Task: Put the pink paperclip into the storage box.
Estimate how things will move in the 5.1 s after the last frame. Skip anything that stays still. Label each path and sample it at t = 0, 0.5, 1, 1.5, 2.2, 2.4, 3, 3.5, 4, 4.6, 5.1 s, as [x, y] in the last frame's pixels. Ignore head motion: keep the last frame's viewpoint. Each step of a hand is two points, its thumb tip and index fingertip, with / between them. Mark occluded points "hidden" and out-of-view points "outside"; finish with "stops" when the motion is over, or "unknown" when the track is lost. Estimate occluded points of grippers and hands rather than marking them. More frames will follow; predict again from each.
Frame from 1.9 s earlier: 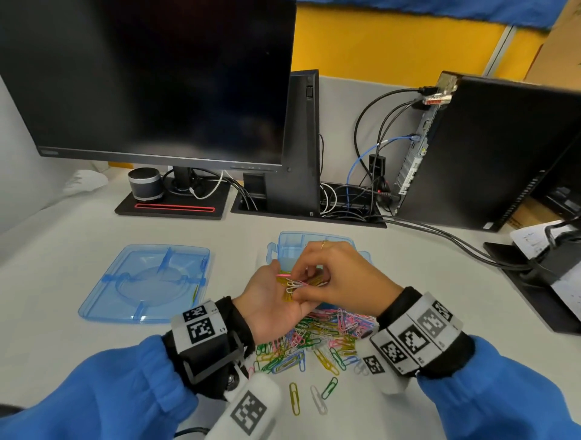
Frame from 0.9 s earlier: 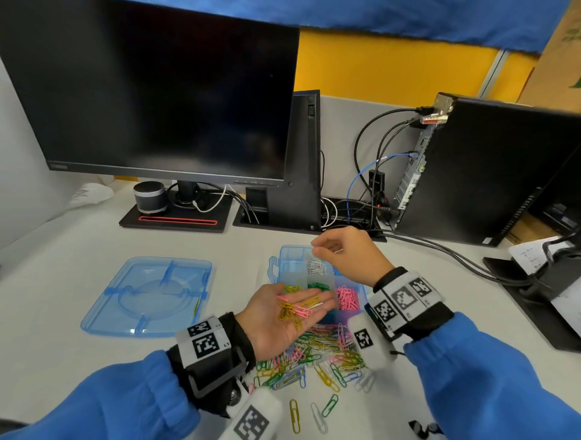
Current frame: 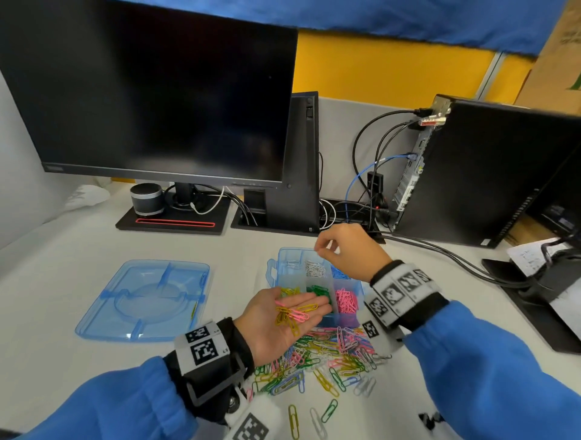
bunch of pink paperclips: [296, 315] [293, 307] [291, 303] [285, 299] [295, 297] [297, 300] [270, 287] [278, 286] [281, 290] [290, 296] [287, 295]
bunch of yellow paperclips: [285, 317] [280, 310] [278, 307] [274, 303] [281, 301] [284, 306] [264, 293] [271, 294] [283, 302] stops
left hand: [283, 288]/[320, 301] [279, 281]/[315, 292] [278, 278]/[313, 287] [270, 275]/[306, 284] [276, 270]/[316, 287] [281, 270]/[322, 292] [255, 255]/[293, 267] [262, 260]/[301, 270] [278, 262]/[317, 279] [266, 258]/[318, 278] [273, 268]/[313, 282]
right hand: [319, 248]/[316, 252] [295, 265]/[294, 259] [301, 263]/[301, 260] [307, 252]/[309, 251] [308, 293]/[305, 290] [315, 287]/[315, 289] [335, 269]/[332, 272] [298, 277]/[295, 277] [284, 293]/[285, 291] [290, 296]/[295, 294] [289, 300]/[291, 297]

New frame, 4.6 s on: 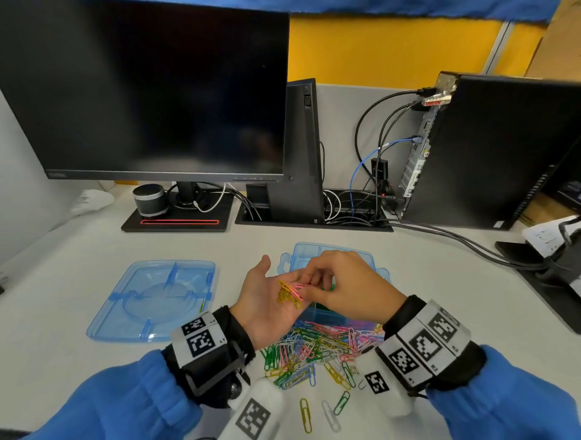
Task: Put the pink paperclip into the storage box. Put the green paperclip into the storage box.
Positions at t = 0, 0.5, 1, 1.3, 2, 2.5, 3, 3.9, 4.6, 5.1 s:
bunch of yellow paperclips: [286, 293] [286, 294] [293, 300] [293, 300] [278, 276] hidden hidden hidden hidden hidden
bunch of mixed-colour paperclips: hidden hidden hidden hidden hidden [384, 344] [384, 344] [356, 341] [371, 333] [362, 308]
left hand: [270, 253]/[324, 271] [278, 262]/[318, 274] [290, 269]/[322, 277] [290, 267]/[325, 273] [273, 246]/[302, 246] [312, 235]/[328, 238] [301, 309]/[307, 300] [281, 296]/[281, 296] [318, 307]/[316, 312] [344, 280]/[366, 322]
right hand: [296, 290]/[301, 288] [295, 294]/[297, 291] [298, 291]/[302, 293] [297, 286]/[303, 287] [363, 281]/[363, 287] [376, 296]/[375, 280] [368, 294]/[371, 273] [341, 354]/[334, 318] [361, 344]/[365, 342] [359, 309]/[371, 309]

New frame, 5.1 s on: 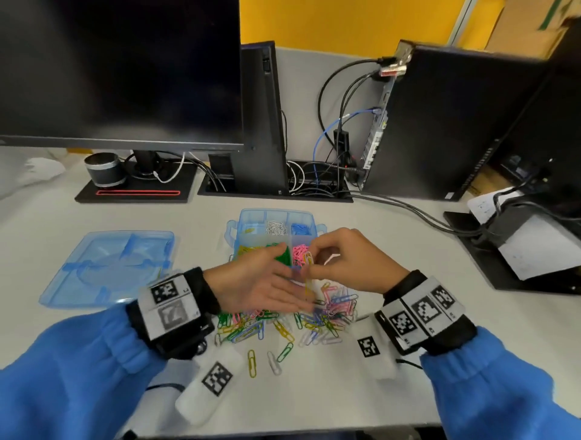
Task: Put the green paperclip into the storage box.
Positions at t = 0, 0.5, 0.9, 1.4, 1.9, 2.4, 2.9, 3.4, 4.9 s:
bunch of mixed-colour paperclips: [307, 270] [278, 267] [277, 265] [273, 265] [280, 260] [272, 269] [275, 265] [279, 261] [276, 274]
green paperclip: hidden hidden hidden [277, 261] [271, 254] [264, 261] [265, 259] stops
left hand: [291, 246]/[310, 283] [284, 248]/[313, 253] [280, 246]/[310, 256] [254, 226]/[304, 247] [267, 223]/[308, 239] [263, 235]/[301, 260] [251, 223]/[296, 243] [253, 226]/[301, 254] [258, 231]/[299, 248]
right hand: [301, 271]/[312, 271] [287, 266]/[279, 255] [296, 249]/[287, 241] [276, 249]/[266, 249] [272, 249]/[275, 248] [306, 240]/[295, 241] [259, 266]/[261, 263] [300, 215]/[299, 217] [263, 259]/[260, 255]

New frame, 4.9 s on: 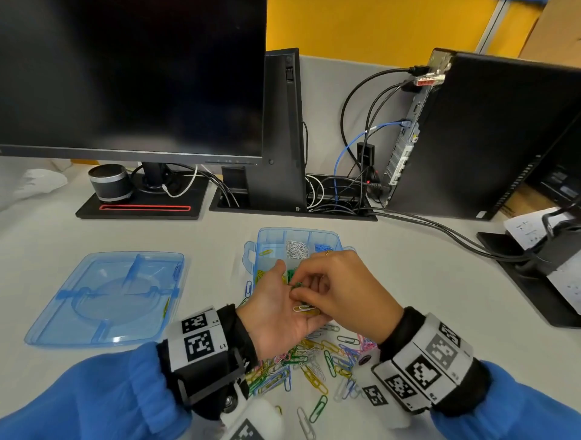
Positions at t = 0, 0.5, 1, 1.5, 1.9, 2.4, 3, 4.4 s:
bunch of mixed-colour paperclips: [303, 307] [300, 299] [259, 291] [243, 272] [249, 281] [246, 277] [251, 278] hidden
green paperclip: [295, 287] [309, 246] [310, 281] hidden hidden hidden hidden hidden
left hand: [284, 257]/[330, 277] [282, 257]/[333, 283] [255, 263]/[292, 271] [238, 243]/[274, 251] [245, 252]/[278, 263] [236, 247]/[274, 260] [239, 233]/[283, 253] [278, 234]/[273, 241]
right hand: [291, 292]/[287, 287] [312, 233]/[310, 236] [307, 265]/[299, 266] [315, 269]/[311, 266] [320, 268]/[313, 261] [307, 242]/[310, 245] [251, 276]/[255, 274] [353, 266]/[351, 269]

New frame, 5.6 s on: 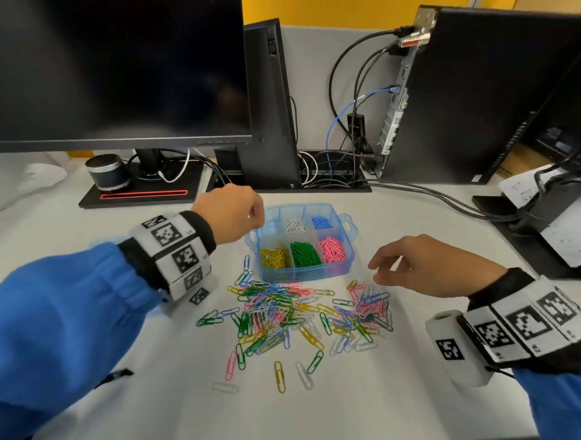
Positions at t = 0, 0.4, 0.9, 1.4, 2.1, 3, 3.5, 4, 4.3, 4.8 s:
bunch of pink and white paperclips: [370, 307] [370, 307] [364, 310] [350, 298] [285, 273] [278, 266] [280, 261] [280, 266] [280, 270] [278, 261]
blue paperclip: hidden hidden hidden hidden hidden [261, 274] [262, 272] [265, 269] [277, 219] hidden
left hand: [260, 217]/[263, 225] [291, 251]/[277, 247] [264, 274]/[265, 271] [289, 264]/[290, 267] [296, 252]/[317, 245] [249, 223]/[308, 241] [242, 219]/[313, 228] [250, 225]/[295, 232] [270, 240]/[307, 239] [258, 226]/[301, 238]
right hand: [370, 276]/[366, 272] [370, 291]/[364, 278] [370, 331]/[356, 288] [345, 300]/[338, 301] [293, 267]/[278, 258] [295, 230]/[285, 229] [293, 254]/[294, 250] [260, 278]/[258, 277] [272, 226]/[271, 227] [311, 210]/[309, 208]

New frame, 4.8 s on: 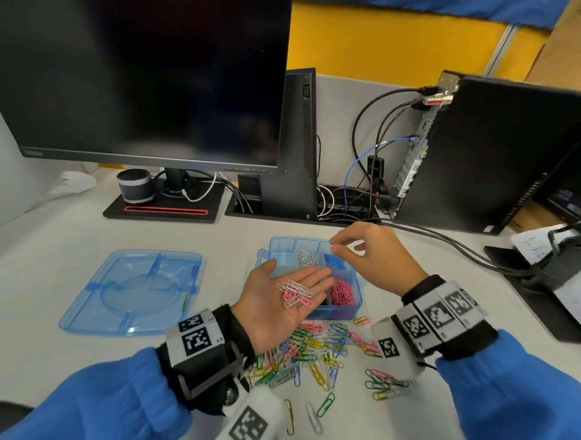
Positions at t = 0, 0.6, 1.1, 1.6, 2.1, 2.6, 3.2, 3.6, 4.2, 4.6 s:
bunch of pink and white paperclips: [296, 294] [296, 297] [295, 298] [291, 293] [288, 291] [295, 298] [281, 286] [282, 282] [297, 291] [301, 295]
left hand: [280, 257]/[320, 272] [279, 256]/[330, 273] [282, 262]/[320, 280] [272, 249]/[320, 262] [276, 252]/[327, 272] [278, 261]/[317, 284] [272, 250]/[322, 270] [277, 254]/[318, 266] [297, 273]/[325, 278] [294, 268]/[320, 279]
right hand: [333, 246]/[330, 244] [300, 293]/[305, 294] [318, 234]/[319, 243] [298, 285]/[296, 278] [298, 297]/[301, 296] [318, 238]/[318, 238] [290, 296]/[292, 294] [285, 292]/[292, 291] [297, 278]/[302, 282] [309, 273]/[308, 277]

